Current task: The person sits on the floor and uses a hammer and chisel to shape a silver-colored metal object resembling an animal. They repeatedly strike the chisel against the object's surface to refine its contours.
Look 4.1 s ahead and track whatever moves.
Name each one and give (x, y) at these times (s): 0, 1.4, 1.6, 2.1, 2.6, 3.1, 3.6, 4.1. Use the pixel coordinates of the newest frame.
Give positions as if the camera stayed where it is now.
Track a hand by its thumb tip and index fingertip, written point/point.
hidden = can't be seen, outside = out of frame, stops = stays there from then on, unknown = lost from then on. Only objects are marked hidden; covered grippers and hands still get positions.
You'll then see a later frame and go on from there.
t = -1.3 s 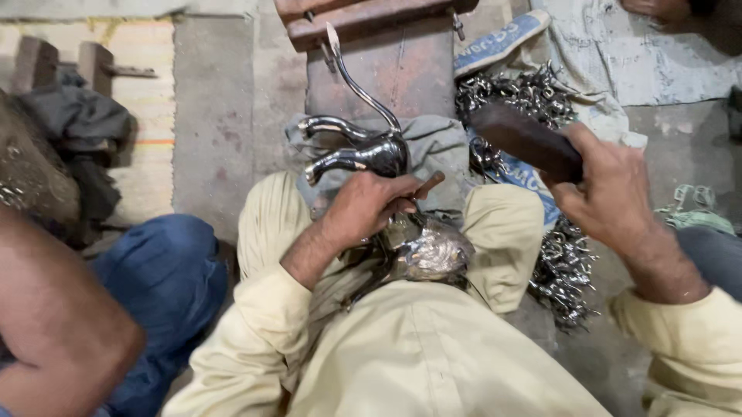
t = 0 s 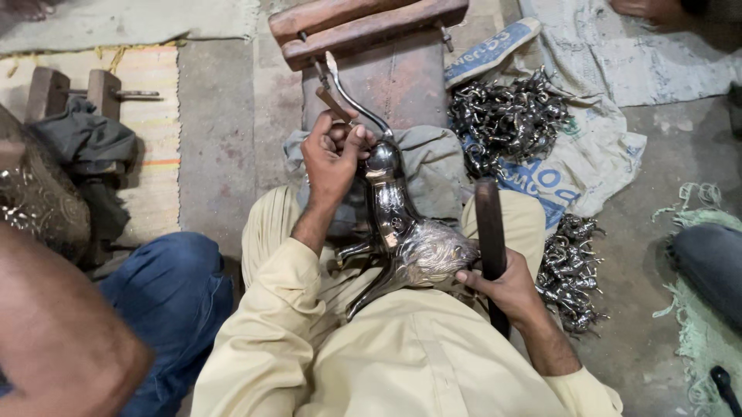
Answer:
dark wooden mallet stick: (493, 257) (473, 135) (461, 116) (453, 118) (491, 114) (533, 121) (537, 172) (510, 127)
small rusty chisel: (340, 111) (356, 182) (358, 185) (369, 180) (366, 184) (397, 177) (418, 183) (390, 183)
silver metal lion figurine: (392, 208) (397, 223) stops
left hand: (362, 128)/(356, 114) (378, 191)/(361, 185) (378, 195)/(359, 192) (384, 196)/(370, 184) (384, 194)/(368, 191) (404, 198)/(391, 177) (412, 209)/(412, 187) (402, 198)/(389, 182)
right hand: (457, 277)/(468, 264) (455, 158)/(461, 129) (450, 131)/(425, 109) (441, 142)/(444, 103) (484, 135)/(457, 110) (520, 145)/(499, 112) (529, 187)/(531, 169) (505, 145)/(482, 114)

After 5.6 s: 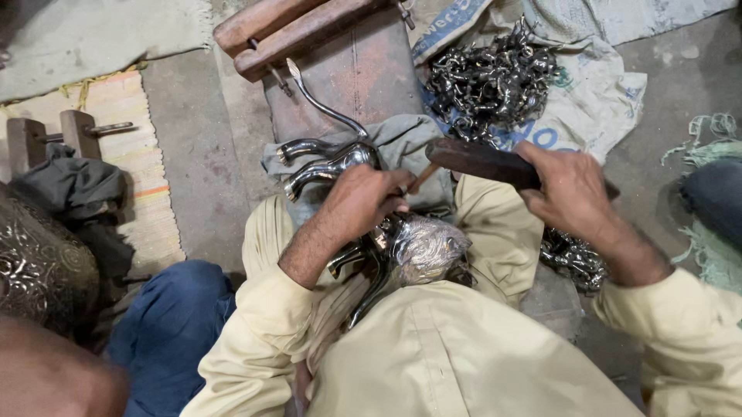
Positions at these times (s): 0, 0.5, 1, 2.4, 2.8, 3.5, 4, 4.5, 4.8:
dark wooden mallet stick: (524, 171) (504, 170) (480, 110) (491, 114) (479, 104) (529, 133) (510, 128) (509, 85) (515, 127)
small rusty chisel: (419, 182) (374, 173) (361, 186) (383, 178) (372, 184) (415, 177) (399, 179) (389, 183) (397, 178)
left hand: (408, 208)/(409, 186) (389, 195)/(375, 175) (379, 200)/(362, 188) (396, 199)/(379, 177) (391, 197)/(371, 182) (412, 203)/(412, 177) (403, 201)/(394, 182) (402, 202)/(383, 183) (403, 202)/(393, 179)
right hand: (527, 183)/(516, 157) (489, 192)/(499, 161) (472, 122)/(447, 103) (496, 132)/(478, 95) (479, 118)/(455, 87) (515, 163)/(524, 128) (512, 142)/(501, 110) (490, 111)/(503, 76) (521, 141)/(496, 110)

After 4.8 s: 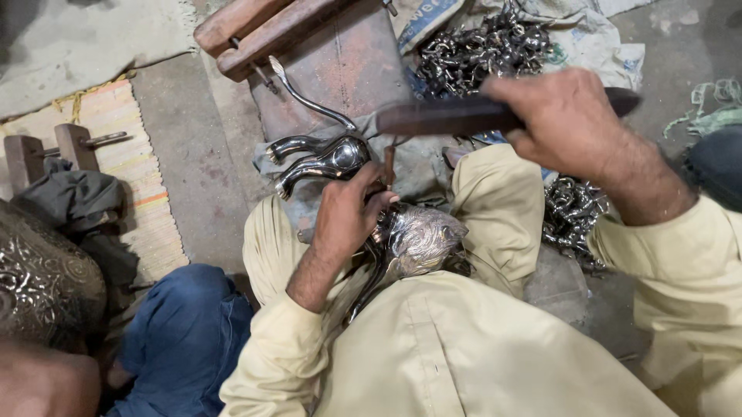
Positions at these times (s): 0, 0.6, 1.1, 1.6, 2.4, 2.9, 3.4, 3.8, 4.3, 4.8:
dark wooden mallet stick: (508, 111) (545, 173) (530, 208) (521, 143) (486, 149) (535, 159) (570, 198) (538, 227) (528, 169) (478, 108)
small rusty chisel: (388, 170) (430, 182) (440, 191) (407, 179) (356, 166) (416, 182) (443, 199) (430, 199) (410, 189) (366, 198)
left hand: (395, 194)/(384, 171) (416, 206)/(425, 178) (419, 213)/(436, 187) (406, 205)/(400, 181) (381, 188)/(370, 168) (412, 205)/(406, 183) (419, 214)/(443, 190) (414, 217)/(427, 191) (406, 214)/(402, 191) (388, 205)/(367, 189)
right hand: (515, 125)/(488, 93) (526, 189)/(541, 163) (525, 220)/(528, 200) (526, 162)/(515, 125) (492, 176)/(486, 137) (532, 174)/(518, 136) (540, 205)/(558, 176) (530, 241)/(530, 211) (535, 185)/(512, 146) (468, 121)/(435, 107)

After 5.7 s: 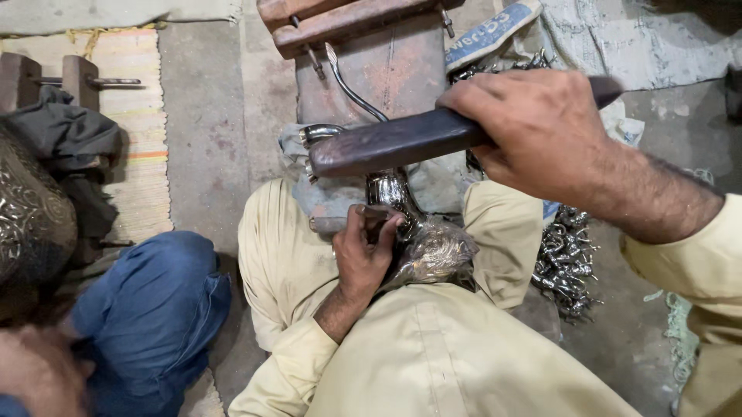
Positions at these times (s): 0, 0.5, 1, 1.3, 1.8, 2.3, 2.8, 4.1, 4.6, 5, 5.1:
dark wooden mallet stick: (470, 125) (509, 130) (523, 186) (548, 181) (543, 146) (490, 122) (480, 132) (522, 151) (494, 135) (495, 176) (492, 180)
small rusty chisel: (374, 215) (379, 227) (430, 196) (426, 196) (414, 193) (376, 211) (375, 215) (402, 195) (388, 214) (348, 200) (362, 201)
left hand: (395, 217)/(381, 213) (399, 217)/(387, 209) (422, 220)/(425, 192) (419, 218)/(424, 189) (413, 214)/(409, 187) (394, 215)/(378, 209) (391, 217)/(380, 209) (407, 214)/(401, 195) (408, 225)/(393, 215) (375, 208)/(360, 194) (385, 212)/(372, 199)
right hand: (473, 136)/(451, 103) (467, 146)/(456, 137) (504, 208)/(509, 178) (538, 192)/(531, 159) (530, 160)/(508, 127) (475, 136)/(443, 119) (473, 133)/(447, 121) (519, 152)/(501, 128) (487, 150)/(471, 120) (483, 203)/(482, 167) (480, 209)/(479, 176)

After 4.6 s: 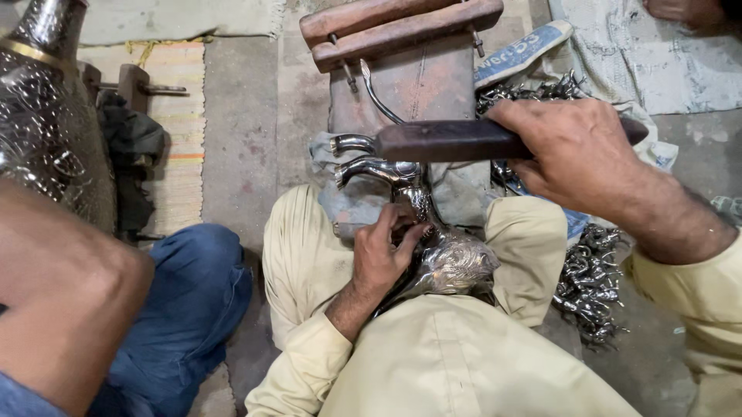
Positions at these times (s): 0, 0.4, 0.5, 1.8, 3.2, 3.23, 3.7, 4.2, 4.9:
dark wooden mallet stick: (512, 138) (510, 180) (507, 183) (542, 180) (521, 131) (519, 131) (494, 129) (552, 144) (550, 154)
small rusty chisel: (401, 212) (363, 195) (377, 198) (437, 195) (388, 203) (387, 205) (383, 206) (415, 192) (424, 194)
left hand: (420, 223)/(406, 213) (389, 205)/(376, 191) (399, 209)/(387, 196) (429, 217)/(431, 194) (398, 210)/(388, 200) (396, 209)/(386, 200) (398, 208)/(387, 201) (407, 207)/(410, 185) (417, 212)/(421, 190)
right hand: (504, 153)/(490, 122) (497, 205)/(497, 170) (493, 211)/(494, 180) (542, 200)/(540, 167) (504, 145)/(482, 127) (499, 141)/(479, 124) (490, 135)/(462, 120) (540, 152)/(535, 139) (555, 170)/(546, 139)

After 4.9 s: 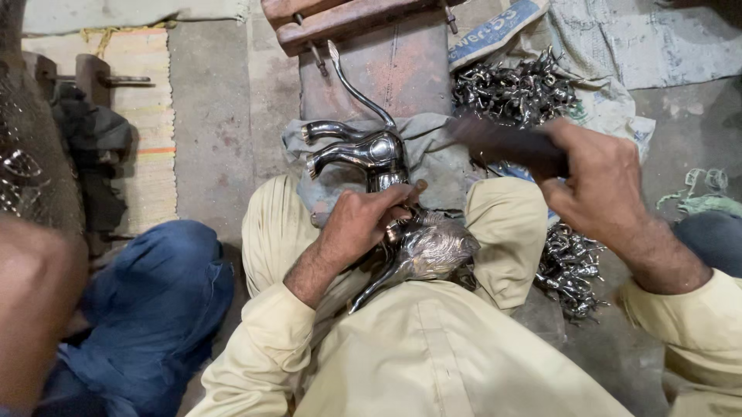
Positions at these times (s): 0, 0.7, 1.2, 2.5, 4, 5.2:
dark wooden mallet stick: (539, 149) (514, 157) (545, 160) (527, 207) (519, 221) (523, 220)
small rusty chisel: (414, 193) (393, 192) (420, 191) (358, 169) (409, 141) (408, 193)
silver metal lion figurine: (402, 224) (402, 224) (402, 224) (402, 224) (458, 234) (406, 217)
left hand: (407, 212)/(410, 190) (403, 208)/(389, 187) (418, 211)/(412, 190) (383, 191)/(371, 170) (429, 163)/(422, 147) (410, 219)/(405, 194)
right hand: (544, 165)/(535, 134) (519, 173)/(508, 139) (541, 170)/(526, 142) (504, 213)/(511, 214) (496, 217)/(501, 221) (509, 223)/(502, 211)

